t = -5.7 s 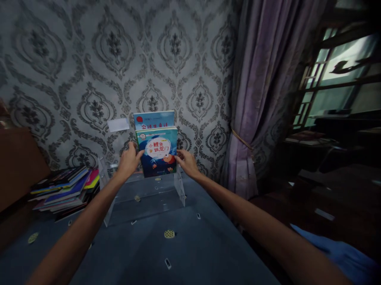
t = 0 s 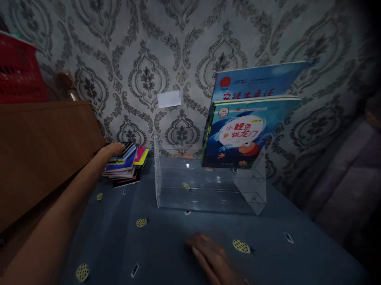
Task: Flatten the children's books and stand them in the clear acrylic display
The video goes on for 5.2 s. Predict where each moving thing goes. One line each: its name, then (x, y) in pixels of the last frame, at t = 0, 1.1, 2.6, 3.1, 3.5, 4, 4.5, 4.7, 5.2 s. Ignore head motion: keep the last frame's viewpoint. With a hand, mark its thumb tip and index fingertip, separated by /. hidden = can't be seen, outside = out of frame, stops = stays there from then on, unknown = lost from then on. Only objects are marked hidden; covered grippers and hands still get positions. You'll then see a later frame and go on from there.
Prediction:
dark navy glossy book: (121, 150) (115, 235) outside outside outside outside outside outside outside
right hand: (199, 262)/(187, 243) (190, 253)/(184, 259) (221, 241)/(210, 228) (221, 248)/(209, 235) (211, 251)/(200, 240) (194, 244)/(184, 233) (223, 235)/(209, 222) (223, 232)/(210, 216) (223, 227)/(211, 215)

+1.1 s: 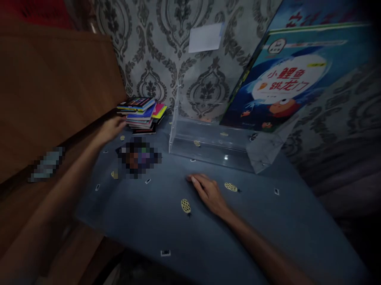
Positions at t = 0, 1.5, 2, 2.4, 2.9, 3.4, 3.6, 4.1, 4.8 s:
dark navy glossy book: (138, 157) (207, 201) (205, 200) (205, 202) (205, 199) (205, 200) (204, 202) (204, 204) (206, 206)
right hand: (192, 177)/(185, 181) (218, 179)/(211, 171) (216, 182)/(209, 174) (208, 182)/(201, 175) (195, 177)/(189, 170) (221, 176)/(212, 167) (222, 175)/(214, 164) stops

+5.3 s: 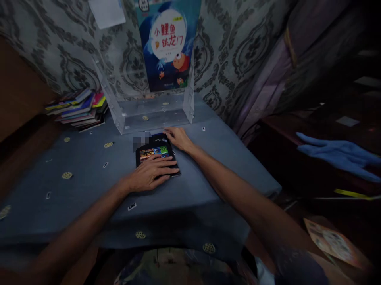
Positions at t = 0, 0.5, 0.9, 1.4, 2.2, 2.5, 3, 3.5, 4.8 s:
left hand: (169, 177)/(180, 173) (135, 143)/(144, 137) (134, 142)/(143, 136) (137, 143)/(144, 138) (143, 142)/(145, 138) (156, 141)/(156, 136) (175, 171)/(177, 157) (174, 172)/(177, 158) (173, 171)/(173, 159)
right hand: (165, 132)/(161, 129) (159, 139)/(157, 136) (136, 155)/(132, 153) (145, 188)/(133, 185) (153, 163)/(146, 161) (167, 133)/(160, 132) (166, 136)/(160, 132) (174, 153)/(165, 149) (186, 172)/(173, 170)

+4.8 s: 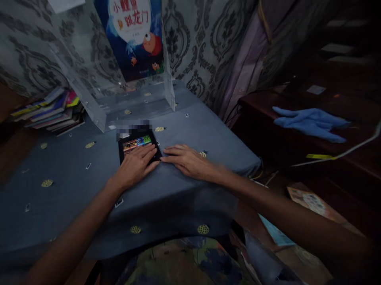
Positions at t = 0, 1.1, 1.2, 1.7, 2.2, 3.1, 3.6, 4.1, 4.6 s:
left hand: (158, 161)/(158, 150) (119, 137)/(125, 135) (120, 136)/(126, 135) (127, 135)/(132, 132) (137, 131)/(148, 126) (139, 131)/(152, 126) (140, 132)/(153, 126) (140, 135)/(154, 129) (142, 143)/(158, 139)
right hand: (171, 161)/(158, 161) (138, 142)/(132, 138) (138, 142)/(133, 138) (138, 142)/(133, 138) (137, 142)/(134, 140) (152, 135)/(146, 134) (152, 151)/(149, 142) (157, 167)/(149, 147) (157, 166)/(150, 148)

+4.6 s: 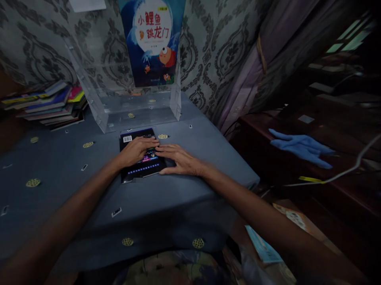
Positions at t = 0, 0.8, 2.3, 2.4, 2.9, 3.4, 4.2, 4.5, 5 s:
left hand: (145, 149)/(161, 146) (153, 162)/(167, 161) (126, 193)/(142, 175) (120, 196)/(138, 176) (121, 194)/(134, 179) (118, 195)/(134, 178) (116, 195)/(133, 177) (118, 193)/(133, 178) (122, 190)/(131, 179)
right hand: (159, 174)/(152, 155) (159, 169)/(154, 147) (170, 176)/(158, 168) (170, 176)/(158, 168) (131, 192)/(117, 179) (128, 172)/(117, 170) (125, 142)/(117, 139) (134, 139)/(128, 137) (158, 159)/(153, 148)

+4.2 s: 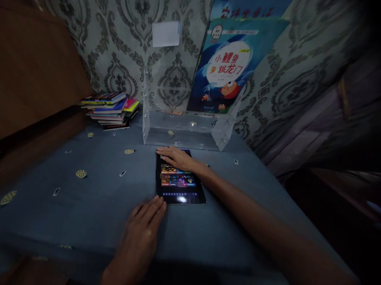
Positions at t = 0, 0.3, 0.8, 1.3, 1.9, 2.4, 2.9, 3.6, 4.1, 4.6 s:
dark navy glossy book: (179, 175) (178, 175) (184, 186) (191, 221) (195, 272) (188, 234) (187, 173) (181, 180) stops
left hand: (147, 218)/(168, 204) (149, 217)/(167, 204) (154, 215)/(165, 204) (169, 239)/(167, 213) outside/(161, 265) (146, 226)/(135, 179) (169, 177)/(165, 162) (168, 168)/(170, 160) (169, 166)/(170, 158) (178, 168)/(178, 158)
right hand: (162, 158)/(154, 153) (171, 158)/(165, 153) (196, 190)/(190, 175) (200, 284)/(197, 233) outside/(202, 272) (236, 261)/(217, 245) (206, 181)/(202, 178) (194, 176)/(190, 167) (192, 169)/(188, 160) (191, 169)/(188, 160)

